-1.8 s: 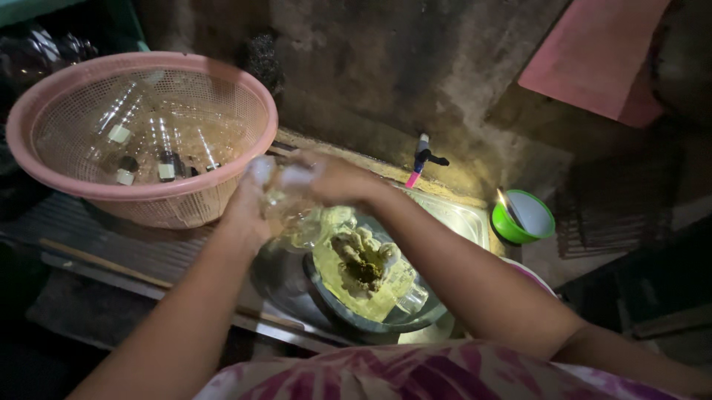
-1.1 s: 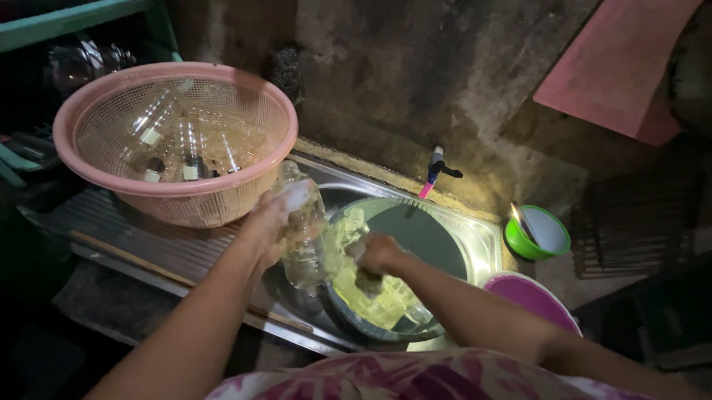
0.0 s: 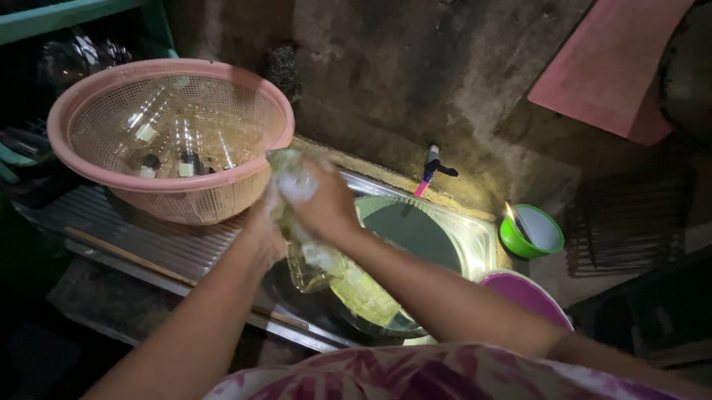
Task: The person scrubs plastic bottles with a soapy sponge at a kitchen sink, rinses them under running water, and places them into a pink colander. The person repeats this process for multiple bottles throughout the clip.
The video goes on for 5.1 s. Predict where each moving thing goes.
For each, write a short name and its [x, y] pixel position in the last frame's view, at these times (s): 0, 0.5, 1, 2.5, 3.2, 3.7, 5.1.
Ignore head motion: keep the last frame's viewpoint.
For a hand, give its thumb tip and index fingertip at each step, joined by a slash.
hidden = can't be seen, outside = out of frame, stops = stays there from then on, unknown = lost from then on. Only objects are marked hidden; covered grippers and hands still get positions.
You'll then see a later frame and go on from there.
clear ribbed plastic bottle: [305, 253] [299, 261] [314, 233] [292, 236] [317, 231] [306, 239] [297, 232]
soapy green scrubbing sponge: [289, 183] [277, 185] [313, 155] [287, 193] [301, 153] [288, 185] [292, 180]
left hand: [273, 173]/[300, 181] [276, 174]/[296, 178] [292, 167]/[314, 178] [255, 168]/[279, 179] [277, 164]/[303, 173] [270, 158]/[305, 158] [277, 176]/[307, 181]
right hand: [287, 185]/[299, 162] [270, 195]/[284, 169] [308, 147]/[303, 143] [278, 200]/[295, 174] [299, 147]/[304, 135] [282, 188]/[287, 153] [288, 173]/[288, 165]

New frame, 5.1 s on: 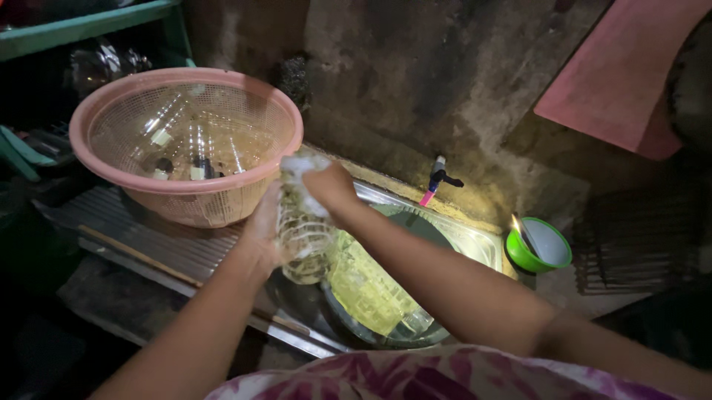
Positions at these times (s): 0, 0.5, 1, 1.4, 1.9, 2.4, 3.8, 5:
clear ribbed plastic bottle: [304, 231] [276, 235] [287, 235] [281, 237] [291, 191] [280, 195] [269, 206] [291, 205]
soapy green scrubbing sponge: [300, 178] [253, 201] [282, 200] [278, 198] [304, 128] [272, 106] [277, 105] [311, 102]
left hand: [286, 176]/[315, 182] [268, 175]/[292, 175] [275, 181]/[299, 184] [277, 178]/[297, 183] [296, 144]/[282, 154] [286, 153]/[219, 123] [263, 159]/[293, 146] [278, 134]/[331, 129]
right hand: [296, 174]/[296, 166] [251, 241]/[256, 192] [274, 219]/[283, 180] [276, 217]/[279, 183] [304, 132]/[293, 132] [265, 101]/[257, 108] [267, 93]/[255, 90] [298, 101]/[286, 89]

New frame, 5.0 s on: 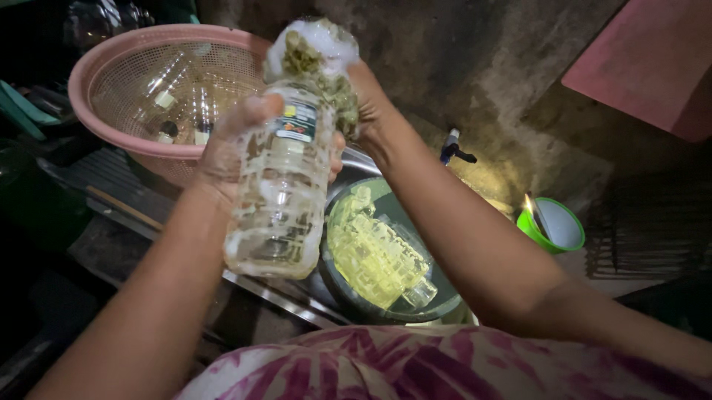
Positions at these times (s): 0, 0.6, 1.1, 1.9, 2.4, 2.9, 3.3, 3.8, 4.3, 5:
clear ribbed plastic bottle: [283, 180] [362, 204] [381, 216] [372, 205] stops
soapy green scrubbing sponge: [314, 67] [332, 133] [361, 148] [324, 141] [247, 111] [267, 150] [323, 214] [308, 215] stops
clear plastic bottle: [239, 94] [239, 94] [239, 94] [239, 94] [239, 94] [239, 94] [239, 94] [239, 94] [239, 94] [226, 139]
dark round wash basin: [394, 253] [394, 253] [373, 234] [348, 236] stops
pink plastic colander: [180, 102] [180, 102] [180, 102] [180, 102] [188, 89] [182, 99] stops
left hand: [273, 100]/[334, 98] [331, 235]/[328, 238] [294, 223]/[298, 231] [268, 133]/[272, 139] [213, 94]/[223, 102] [214, 82]/[208, 74] [225, 87]/[220, 78] [228, 103]/[201, 59] [215, 100]/[191, 62] [223, 135]/[225, 143]
right hand: [303, 67]/[290, 52] [319, 151]/[330, 130] [350, 162]/[362, 147] [313, 152]/[319, 135] [239, 128]/[243, 99] [263, 156]/[266, 151] [326, 194]/[331, 195] [241, 87]/[245, 41] [231, 108]/[229, 64] [222, 126]/[238, 134]

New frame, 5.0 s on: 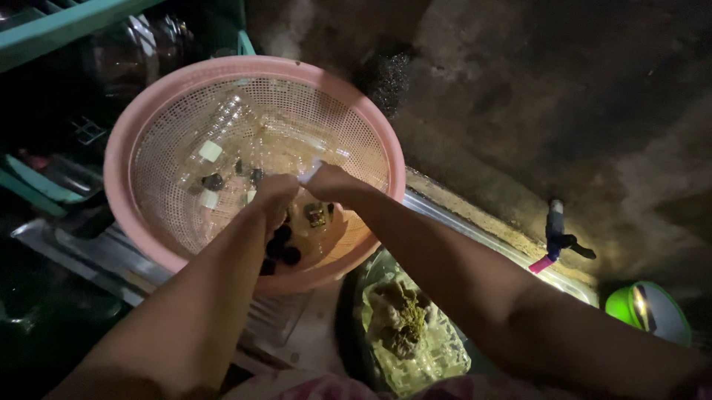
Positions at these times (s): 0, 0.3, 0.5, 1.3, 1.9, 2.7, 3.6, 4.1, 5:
soapy green scrubbing sponge: [400, 317] [400, 317] [400, 317] [400, 317] [438, 299] [477, 350] [476, 254] [467, 256] [463, 259]
clear plastic bottle: [314, 213] [314, 209] [314, 205] [431, 273] [457, 361] outside outside outside outside
left hand: [293, 183]/[292, 187] [278, 165]/[286, 172] [271, 146]/[288, 153] [372, 186]/[380, 186] [407, 251]/[415, 250] [420, 266]/[451, 271] [512, 353]/[426, 278] [503, 348]/[445, 301] [515, 368]/[456, 293]
right hand: [297, 178]/[310, 181] [300, 182]/[306, 188] [301, 193]/[309, 167] [409, 261]/[410, 210] [433, 261]/[425, 259] [439, 352]/[455, 292] [440, 225]/[421, 224] [425, 231]/[416, 227] [424, 230]/[409, 229]

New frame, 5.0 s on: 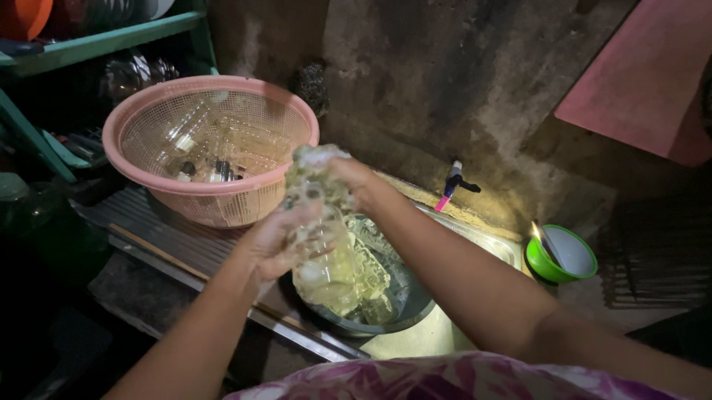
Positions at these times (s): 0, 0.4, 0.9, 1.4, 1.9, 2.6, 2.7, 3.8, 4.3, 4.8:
soapy green scrubbing sponge: [317, 169] [318, 158] [271, 200] [264, 209] [281, 221] [279, 224] [280, 220] [327, 154] stops
clear plastic bottle: [320, 244] [317, 235] [295, 251] [275, 239] [258, 251] [269, 251] [266, 246] [309, 237] stops
left hand: [324, 205]/[321, 197] [320, 187]/[318, 188] [268, 186]/[293, 189] [250, 177]/[276, 180] [263, 177]/[283, 188] [267, 175]/[290, 186] [265, 172]/[289, 183] [339, 216]/[305, 185] [340, 216]/[322, 202] [340, 213]/[319, 197]
right hand: [300, 161]/[294, 164] [304, 158]/[297, 152] [256, 194]/[258, 167] [252, 200]/[259, 195] [272, 257]/[274, 224] [269, 246]/[261, 195] [265, 232]/[266, 190] [305, 153]/[306, 151] [305, 157]/[306, 154] [309, 157]/[305, 152]

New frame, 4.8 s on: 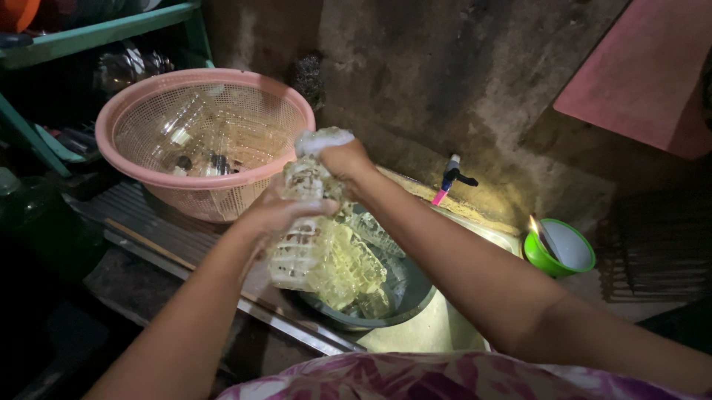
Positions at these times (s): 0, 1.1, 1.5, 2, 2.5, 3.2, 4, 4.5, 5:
soapy green scrubbing sponge: [320, 147] [308, 187] [336, 223] [340, 239] [345, 235] [347, 262] stops
clear plastic bottle: [305, 228] [280, 220] [324, 251] [324, 252] [332, 262] hidden hidden hidden hidden
pink plastic colander: [206, 141] [206, 141] [206, 141] [206, 141] [206, 141] [206, 141] [214, 131] [219, 157] [202, 168]
left hand: [335, 202]/[314, 188] [250, 177]/[275, 182] [313, 223]/[326, 222] [331, 244]/[338, 254] [314, 219]/[323, 229] [268, 174]/[257, 166] [227, 188]/[228, 183] [236, 212]/[232, 209] [221, 175]/[223, 151]
right hand: [305, 147]/[300, 143] [289, 208]/[283, 174] [327, 237]/[319, 216] [338, 260]/[330, 233] [330, 224]/[335, 224] [298, 186]/[305, 151] [240, 181]/[245, 166] [254, 206]/[255, 203] [230, 175]/[232, 138]

